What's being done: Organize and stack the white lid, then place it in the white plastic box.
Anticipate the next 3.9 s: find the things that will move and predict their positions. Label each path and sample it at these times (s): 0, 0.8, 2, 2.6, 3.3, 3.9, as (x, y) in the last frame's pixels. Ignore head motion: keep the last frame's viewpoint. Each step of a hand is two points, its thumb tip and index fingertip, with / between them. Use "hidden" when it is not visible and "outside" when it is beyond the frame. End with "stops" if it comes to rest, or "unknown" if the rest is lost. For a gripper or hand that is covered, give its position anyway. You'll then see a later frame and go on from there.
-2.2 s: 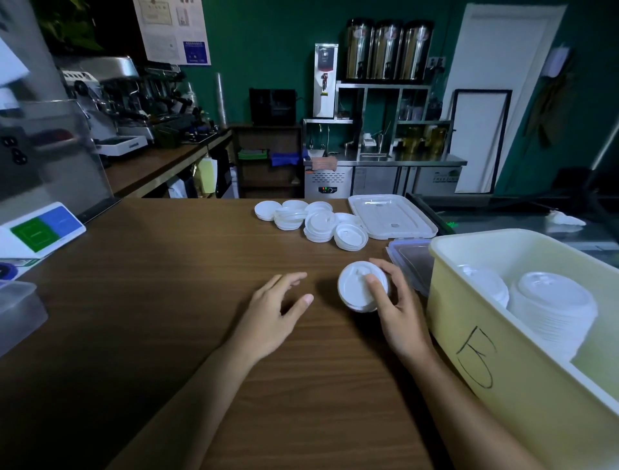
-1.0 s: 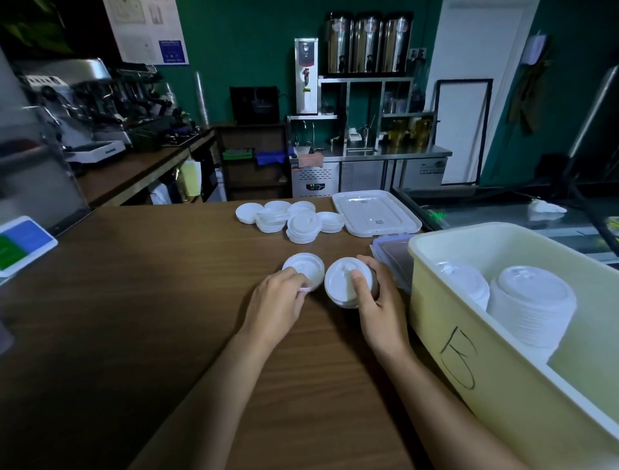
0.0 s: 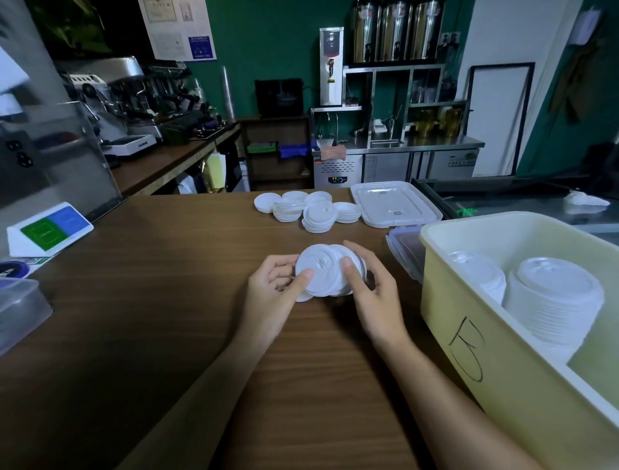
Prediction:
stack of white cup lids: (345, 270) (344, 272) (330, 277) (342, 271) stops
white cup lid: (303, 295) (290, 279) (325, 275) hidden hidden hidden
white cup lid: hidden hidden hidden (292, 281) (283, 255) (321, 266)
left hand: (310, 273)/(300, 261) (296, 300)/(298, 295) (313, 276)/(306, 272) (313, 290)/(303, 273) (261, 254)/(267, 253) (293, 269)/(301, 271)
right hand: (345, 260)/(342, 246) (347, 261)/(350, 245) (339, 260)/(331, 248) (336, 273)/(347, 250) (336, 268)/(346, 247) (330, 268)/(337, 244)

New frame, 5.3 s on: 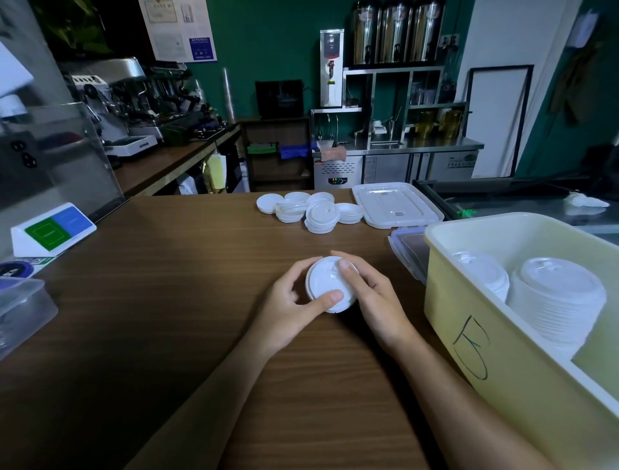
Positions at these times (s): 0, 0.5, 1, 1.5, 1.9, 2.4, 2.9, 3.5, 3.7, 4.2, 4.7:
stack of white cup lids: (332, 284) (328, 286) (316, 330) (455, 248) outside (584, 331) (555, 333) (549, 350) (538, 356) (522, 349) (544, 349)
left hand: (337, 290)/(324, 262) (334, 291)/(316, 262) (332, 357)/(301, 303) (480, 284)/(426, 207) outside/(602, 247) (548, 282)/(566, 285) (539, 285)/(542, 288) (531, 302)/(539, 311) (521, 297)/(534, 304) (525, 283)/(532, 289) (490, 248)/(499, 239)
right hand: (339, 262)/(328, 255) (341, 270)/(329, 261) (333, 308)/(320, 298) (492, 202)/(457, 200) outside/(606, 238) (589, 305)/(560, 301) (568, 343)/(534, 307) (564, 400)/(533, 312) (563, 401)/(518, 319) (540, 391)/(525, 329) (548, 296)/(530, 232)

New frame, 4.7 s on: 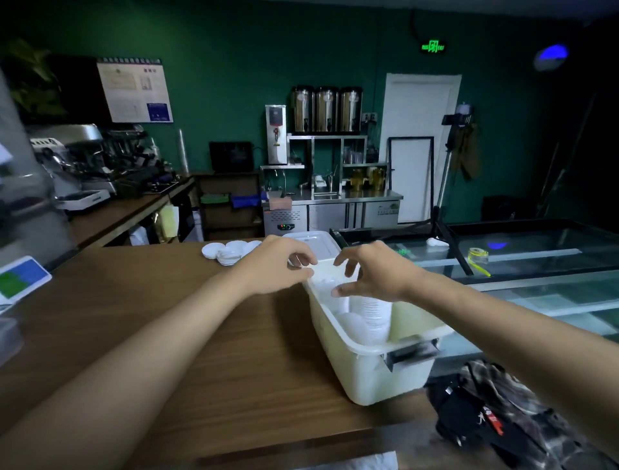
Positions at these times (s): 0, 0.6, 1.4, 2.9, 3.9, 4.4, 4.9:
short stack of white cup lids: (253, 260) (253, 260) (253, 260) (224, 294) (228, 319) (227, 318) (224, 302)
white cup lid: hidden hidden hidden (210, 287) (206, 293) (256, 291) (246, 296)
small pile of white cup lids: (228, 256) (228, 256) (228, 256) (192, 290) (173, 293) stops
white cup lid: (213, 250) (213, 250) (213, 250) (184, 282) stops
white cup lid: (236, 246) (236, 246) (236, 246) (225, 274) (217, 283) (212, 289) (212, 289)
white cup lid: (275, 256) (275, 256) (275, 256) (247, 278) (233, 295) (233, 295) hidden
left hand: (310, 272)/(315, 267) (219, 320)/(218, 300) (232, 273)/(224, 252) (214, 290)/(214, 290) (195, 289)/(190, 306) (235, 333)/(231, 305) (236, 319)/(222, 290)
right hand: (331, 293)/(335, 263) (238, 319)/(252, 288) (237, 278)/(258, 247) (208, 302)/(224, 282) (217, 298)/(221, 283) (257, 291)/(263, 287) (247, 301)/(246, 291)

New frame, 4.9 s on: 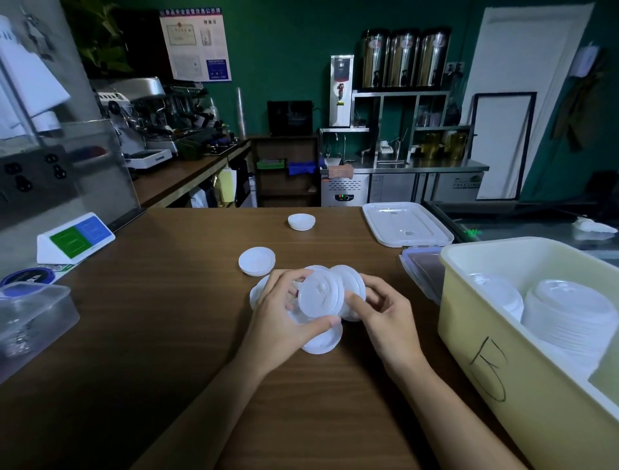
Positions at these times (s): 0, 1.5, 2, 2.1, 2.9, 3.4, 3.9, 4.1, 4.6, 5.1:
short stack of white cup lids: (320, 295) (328, 292) (346, 289) (345, 289) (325, 299) (326, 291) (341, 292) (344, 292) (341, 300) (326, 304)
white cup lid: (320, 337) (320, 337) (320, 337) (320, 337) (320, 337) (320, 337) (317, 336) (318, 325) (329, 302) (331, 305)
white cup lid: hidden hidden (293, 300) (295, 292) (325, 298) hidden hidden hidden hidden hidden
left hand: (336, 321)/(316, 277) (316, 303)/(308, 276) (307, 303)/(304, 302) (304, 290)/(303, 286) (317, 295)/(306, 286) (312, 293)/(306, 281) (328, 331)/(318, 297) (331, 352)/(321, 326) (319, 308)/(311, 284) (318, 302)/(312, 275)
right hand: (349, 295)/(348, 280) (338, 292)/(334, 277) (351, 289)/(350, 277) (349, 290)/(349, 275) (333, 291)/(331, 273) (332, 300)/(338, 271) (342, 297)/(347, 270) (345, 297)/(352, 273) (347, 290)/(336, 276) (336, 288)/(330, 277)

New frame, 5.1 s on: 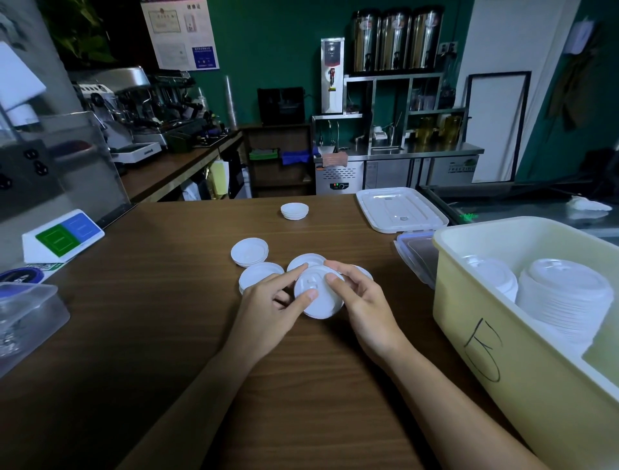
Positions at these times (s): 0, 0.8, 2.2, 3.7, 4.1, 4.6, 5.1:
short stack of white cup lids: (319, 292) (330, 292) (322, 296) (335, 285) (330, 292) (337, 292) (325, 291)
small pile of white cup lids: (259, 278) (264, 281) hidden (292, 284) (297, 279) (316, 291) (328, 291)
left hand: (311, 290)/(305, 263) (270, 296)/(275, 281) (306, 288)/(308, 272) (287, 280)/(285, 268) (283, 275)/(288, 260) (298, 292)/(300, 270) (316, 301)/(305, 282)
right hand: (329, 276)/(323, 265) (331, 283)/(335, 266) (327, 282)/(325, 267) (336, 279)/(338, 260) (336, 278)/(332, 267) (341, 280)/(335, 269) (329, 278)/(331, 266)

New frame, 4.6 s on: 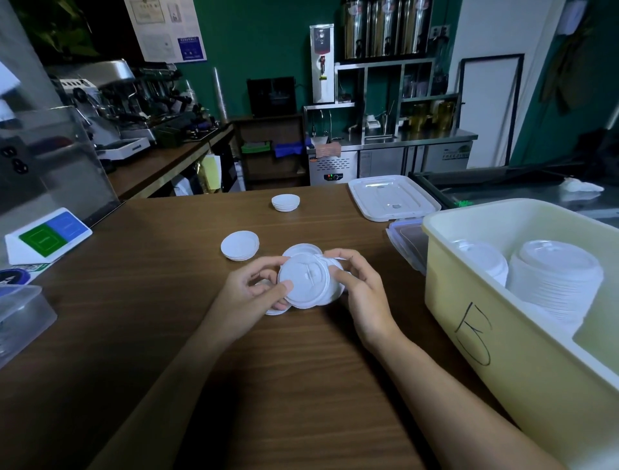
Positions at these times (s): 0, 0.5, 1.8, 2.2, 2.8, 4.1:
short stack of white cup lids: (327, 282) (315, 281) (322, 280) (325, 279) (311, 289) (314, 286)
white cup lid: (275, 303) (275, 303) (272, 294) (280, 283) (304, 286) hidden
left hand: (287, 284)/(289, 261) (306, 292)/(294, 273) (276, 310)/(284, 300) (273, 282)/(279, 267) (285, 272)/(285, 256) (260, 272)/(257, 257)
right hand: (331, 269)/(324, 259) (319, 268)/(320, 256) (321, 270)/(335, 254) (328, 278)/(325, 257) (314, 270)/(313, 265) (316, 272)/(317, 260)

